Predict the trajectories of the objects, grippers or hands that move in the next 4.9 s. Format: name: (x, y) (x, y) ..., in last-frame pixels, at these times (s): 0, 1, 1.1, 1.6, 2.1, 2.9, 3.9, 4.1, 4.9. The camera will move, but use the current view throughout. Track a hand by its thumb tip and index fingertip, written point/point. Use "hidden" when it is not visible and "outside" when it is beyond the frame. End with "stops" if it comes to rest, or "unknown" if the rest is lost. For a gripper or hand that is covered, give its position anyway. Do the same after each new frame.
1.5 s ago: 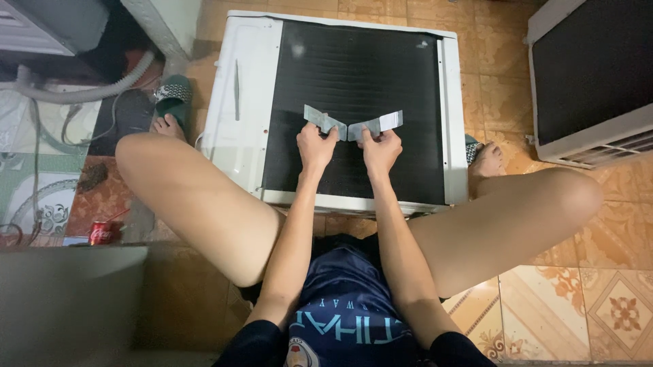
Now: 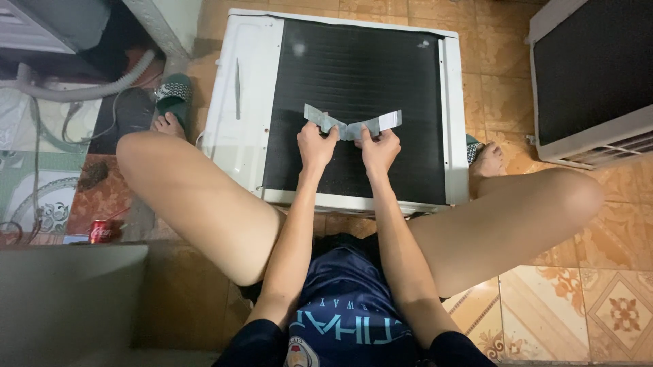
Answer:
left hand: (334, 123)/(328, 128) (336, 126)/(327, 128) (333, 123)/(327, 126) (335, 125)/(327, 126) (332, 123)/(326, 126) (332, 123)/(324, 127) (337, 122)/(327, 129) (336, 121)/(326, 127) (342, 123)/(333, 108)

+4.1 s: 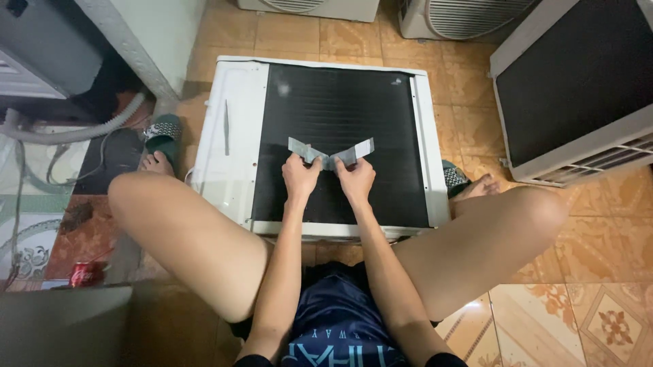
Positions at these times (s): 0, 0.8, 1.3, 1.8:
metal blade with white patch: (352, 155) (363, 153) (365, 151) (370, 151)
left hand: (319, 153)/(311, 159) (325, 155)/(317, 141) stops
right hand: (338, 159)/(345, 167) (347, 157)/(351, 164) (349, 154)/(352, 164) (353, 152)/(356, 163)

